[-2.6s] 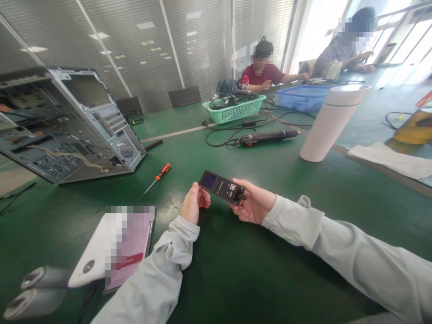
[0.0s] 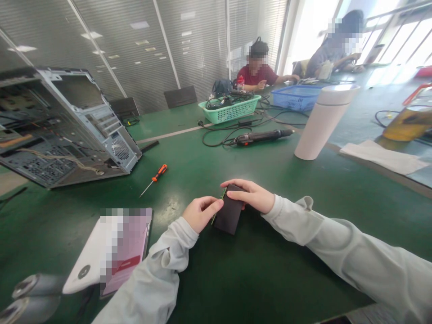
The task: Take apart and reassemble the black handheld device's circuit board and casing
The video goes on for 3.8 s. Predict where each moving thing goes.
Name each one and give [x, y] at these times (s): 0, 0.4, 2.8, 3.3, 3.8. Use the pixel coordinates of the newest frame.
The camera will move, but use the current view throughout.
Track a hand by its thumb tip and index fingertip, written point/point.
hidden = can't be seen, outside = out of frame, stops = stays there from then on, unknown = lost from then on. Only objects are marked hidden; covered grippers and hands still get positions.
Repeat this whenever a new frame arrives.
black device casing: [229, 212] [232, 210] [276, 178] [328, 183] [404, 191]
green circuit board with display: [219, 206] [219, 204] [191, 184] [193, 184] [202, 188]
left hand: [224, 202]/[226, 209] [217, 195]/[220, 208] [181, 185]/[200, 184] [184, 183]/[201, 186] [192, 183]/[206, 193]
right hand: [226, 194]/[220, 188] [225, 193]/[221, 187] [286, 182]/[287, 174] unknown

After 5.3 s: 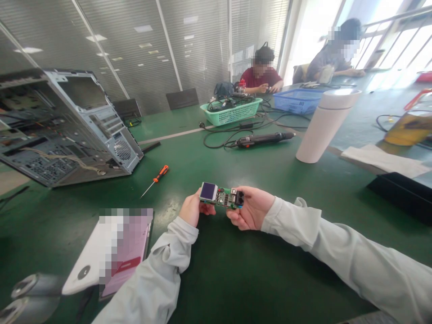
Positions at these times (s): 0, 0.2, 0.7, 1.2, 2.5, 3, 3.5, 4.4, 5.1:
black device casing: [404, 193] [404, 193] [404, 193] [404, 193] [404, 193] [404, 193] [283, 191] [210, 189] [221, 192]
green circuit board with display: [221, 195] [220, 195] [217, 188] [211, 195] hidden hidden hidden [209, 192] hidden
left hand: [207, 186]/[213, 202] [197, 182]/[211, 197] [196, 182]/[214, 185] [192, 183]/[212, 186] [197, 182]/[221, 188] [199, 182]/[222, 188] [204, 183]/[222, 189] unknown
right hand: [230, 191]/[225, 205] [230, 189]/[225, 202] [222, 205]/[222, 186] [222, 200]/[214, 193] unknown

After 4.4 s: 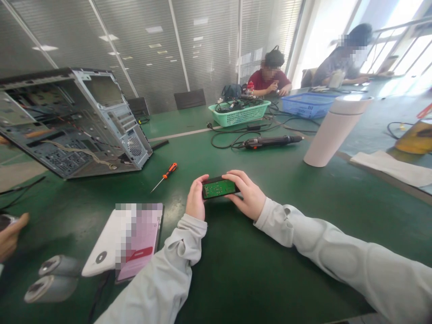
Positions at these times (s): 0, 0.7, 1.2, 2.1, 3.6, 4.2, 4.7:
black device casing: [220, 186] [233, 188] [232, 194] [236, 183] [238, 193] [240, 194] [244, 185]
green circuit board with display: [219, 189] hidden hidden [226, 183] [221, 195] [223, 197] [215, 190]
right hand: [227, 193]/[224, 177] [235, 177]/[241, 186] [235, 185]/[236, 201] [242, 192]/[237, 172] [226, 191]/[227, 185] [234, 183]/[235, 184] [241, 176]/[243, 179]

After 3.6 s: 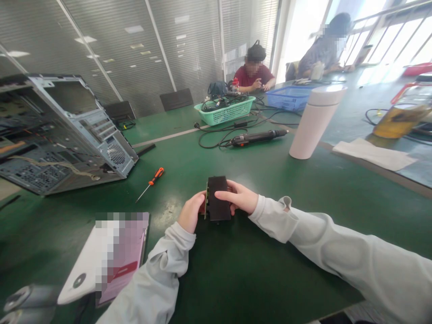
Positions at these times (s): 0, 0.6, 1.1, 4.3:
black device casing: [219, 198] [221, 198] [226, 188] [390, 198]
left hand: [207, 197]/[213, 193] [206, 193]/[211, 197] [192, 188]/[200, 191] [210, 197]/[204, 184]
right hand: [211, 195]/[213, 187] [219, 185]/[221, 186] [226, 178]/[229, 180] [304, 197]/[301, 167]

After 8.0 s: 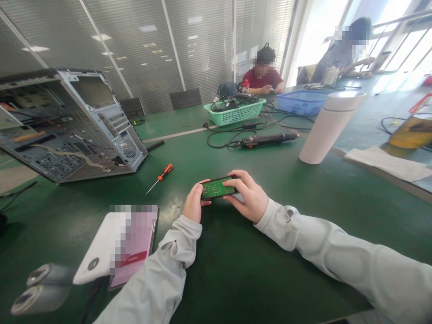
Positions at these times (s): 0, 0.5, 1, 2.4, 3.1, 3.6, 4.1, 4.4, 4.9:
black device casing: [220, 188] [223, 202] [225, 201] [229, 192] [231, 193] [232, 197] [235, 200] [237, 192] [238, 193]
green circuit board with display: [219, 189] hidden hidden hidden [223, 188] [222, 195] [223, 195] stops
left hand: [203, 183]/[209, 181] [201, 183]/[216, 194] [202, 181]/[213, 198] [218, 189]/[213, 195] [216, 194]/[208, 209] [217, 190]/[217, 192] [228, 200]/[232, 207] [235, 201]/[234, 197] [224, 196]/[229, 200]
right hand: [227, 195]/[226, 185] [226, 191]/[226, 204] [230, 188]/[229, 208] [230, 188]/[231, 182] [228, 181]/[228, 185] [226, 186]/[229, 183] [227, 188]/[231, 184] [232, 180]/[234, 181] [232, 179]/[233, 181]

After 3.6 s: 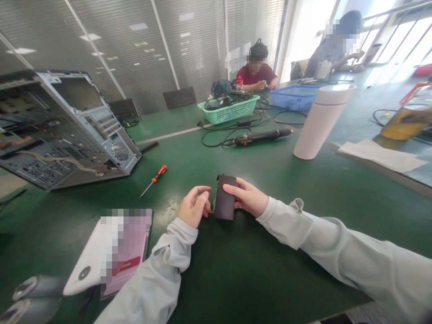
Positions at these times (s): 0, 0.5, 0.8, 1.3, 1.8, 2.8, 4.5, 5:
black device casing: [225, 197] [229, 200] [231, 192] [232, 192] [234, 189] [226, 182] hidden hidden
green circuit board with display: [215, 195] [217, 195] [218, 195] [220, 195] [209, 191] [191, 186] stops
left hand: [210, 191]/[211, 193] [222, 201]/[227, 208] [227, 202]/[229, 196] [217, 196]/[223, 200] [206, 186]/[212, 193] [185, 186]/[202, 184] stops
right hand: [219, 186]/[223, 183] [220, 188]/[225, 184] [225, 179]/[228, 181] [226, 179]/[227, 181] [228, 176]/[228, 177] [235, 176]/[227, 181] unknown

